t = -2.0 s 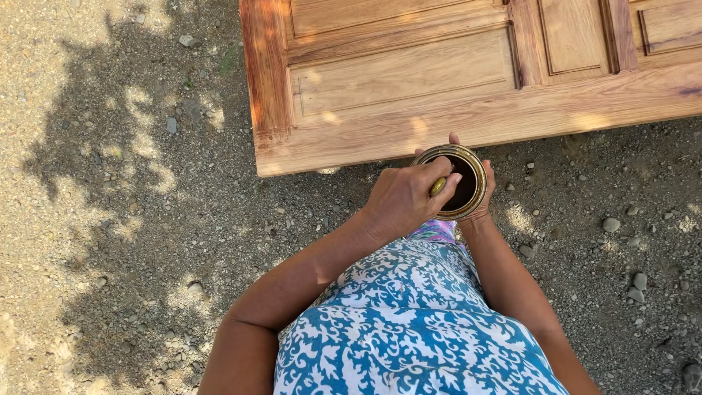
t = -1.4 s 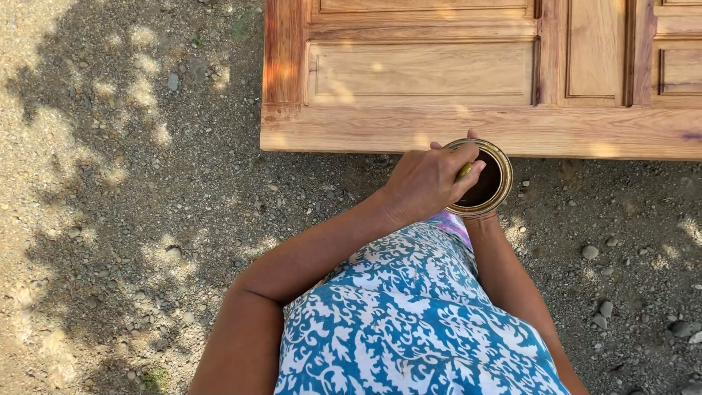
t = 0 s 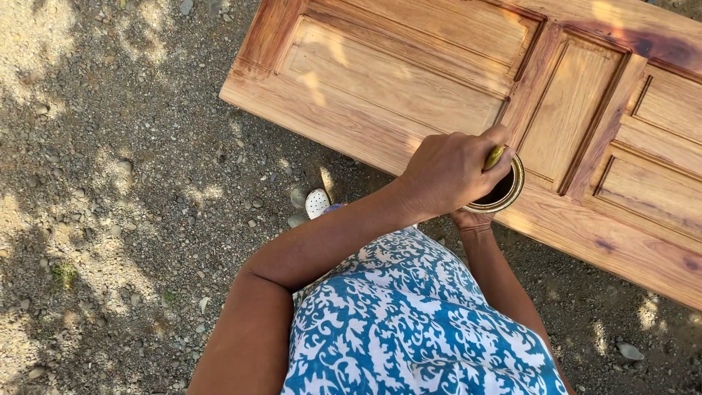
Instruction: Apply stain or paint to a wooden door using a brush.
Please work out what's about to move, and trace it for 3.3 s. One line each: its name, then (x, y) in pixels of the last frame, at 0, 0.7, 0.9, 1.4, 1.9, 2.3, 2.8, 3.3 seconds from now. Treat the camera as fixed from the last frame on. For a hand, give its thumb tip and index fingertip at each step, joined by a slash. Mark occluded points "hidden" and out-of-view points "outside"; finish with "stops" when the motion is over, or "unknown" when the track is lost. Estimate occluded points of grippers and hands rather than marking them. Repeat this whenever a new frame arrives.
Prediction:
blue and yellow paintbrush: (494, 160) (476, 180) (458, 150) (430, 102) (467, 99) (516, 82) (481, 58) (495, 84)
open can of wood stain: (490, 182) (477, 192) (470, 179) (455, 164) (486, 159) (527, 140) (558, 161) (562, 197)
left hand: (509, 160)/(493, 156) (483, 184)/(471, 184) (464, 155)/(454, 158) (432, 96)/(421, 107) (444, 81)/(443, 93) (501, 72)/(497, 81) (467, 56)/(465, 65) (491, 87)/(488, 88)
right hand: (498, 161)/(472, 149) (506, 188)/(476, 170) (501, 175)/(474, 157) (483, 161)/(464, 143) (502, 145)/(482, 131) (530, 123)/(508, 117) (555, 141)/(530, 131) (558, 179)/(545, 164)

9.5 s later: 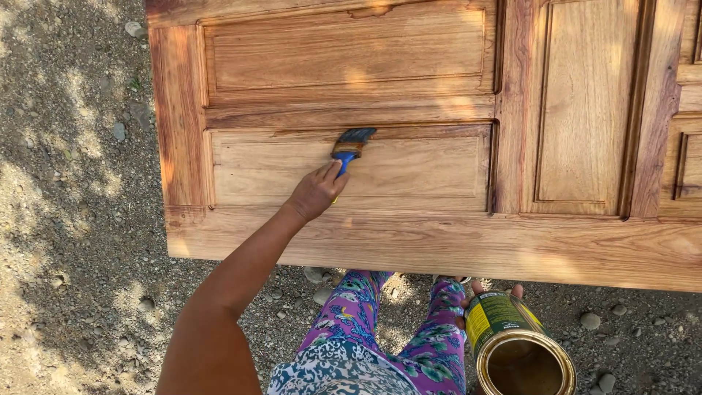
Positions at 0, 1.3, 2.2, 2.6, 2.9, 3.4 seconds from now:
blue and yellow paintbrush: (344, 160) (497, 118) (501, 161) (487, 96) (467, 127) (453, 140)
open can of wood stain: hidden outside (631, 381) (633, 378) (625, 374) (606, 367)
left hand: (333, 185)/(341, 175) (508, 122)/(502, 117) (520, 164)/(517, 159) (504, 99)/(493, 98) (471, 138)/(466, 137) (460, 141)/(452, 149)

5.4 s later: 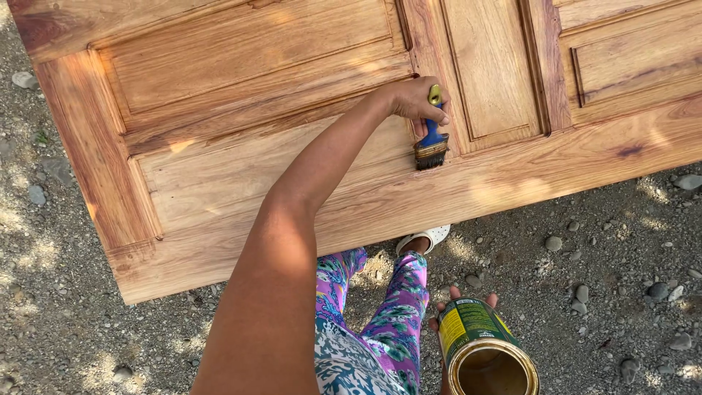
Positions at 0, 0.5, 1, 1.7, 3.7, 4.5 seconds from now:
blue and yellow paintbrush: (432, 132) (392, 144) (393, 117) (377, 138) (404, 134) (343, 187)
open can of wood stain: hidden hidden (508, 315) (567, 321) (479, 349) (498, 338)
left hand: (443, 126)/(438, 121) (405, 135)/(398, 128) (405, 121)/(401, 123) (375, 114)/(369, 121) (419, 130)/(408, 134) (359, 208)/(361, 204)

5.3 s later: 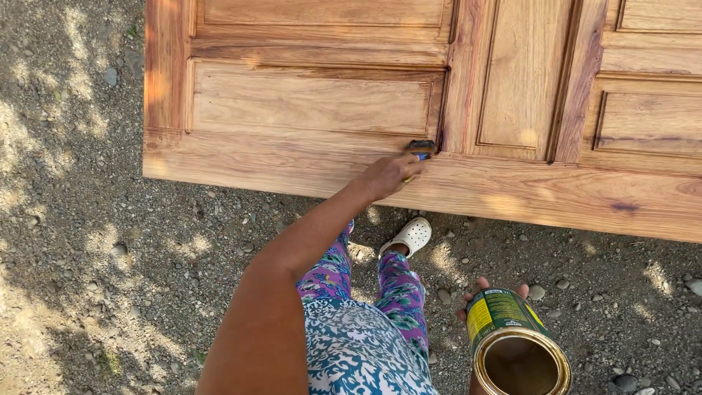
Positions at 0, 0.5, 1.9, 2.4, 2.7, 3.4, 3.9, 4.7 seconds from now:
blue and yellow paintbrush: (418, 157) (411, 133) (338, 154) (377, 159) (276, 129) (350, 151) (268, 185) outside
open can of wood stain: (514, 345) (506, 344) (478, 366) (496, 366) (492, 355) (505, 349) (510, 295) (549, 323)
left hand: (409, 173)/(415, 168) (418, 133)/(415, 129) (357, 145)/(355, 145) (379, 151)/(377, 152) (285, 124)/(285, 127) (343, 147)/(346, 146) (255, 181)/(260, 177) outside
right hand: (524, 282)/(480, 281) (521, 281)/(475, 277) (502, 329)/(508, 300) (522, 313)/(487, 288) (517, 319)/(520, 289) (525, 315)/(521, 291) (534, 246)/(478, 240) (623, 323)/(560, 263)

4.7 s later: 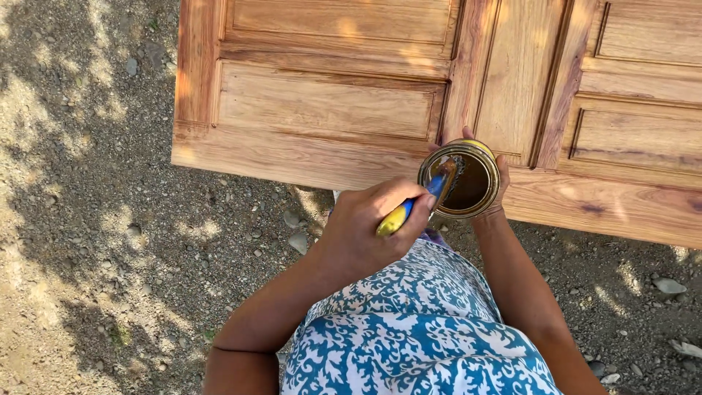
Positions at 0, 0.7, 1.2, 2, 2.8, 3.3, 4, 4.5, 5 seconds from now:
blue and yellow paintbrush: (428, 195) (455, 202) (447, 204) (412, 186) (352, 168) (237, 100) (189, 57) (222, 65) (326, 74)
open can of wood stain: (458, 178) (460, 189) (466, 182) (429, 183) (421, 159) (398, 111) (385, 106) (383, 106) (386, 119)
left hand: (432, 206)/(427, 198) (468, 201)/(456, 194) (462, 211)/(450, 203) (417, 192)/(414, 196) (342, 174)/(345, 174) (214, 106)/(225, 108) (192, 56)/(194, 60) (222, 88)/(224, 79) (326, 95)/(326, 93)
right hand: (506, 154)/(463, 127) (506, 164)/(462, 138) (502, 159)/(457, 140) (460, 146)/(421, 143) (425, 130)/(396, 127) (390, 81)/(358, 85) (390, 79)/(349, 79) (387, 79)/(345, 83) (392, 91)/(349, 92)

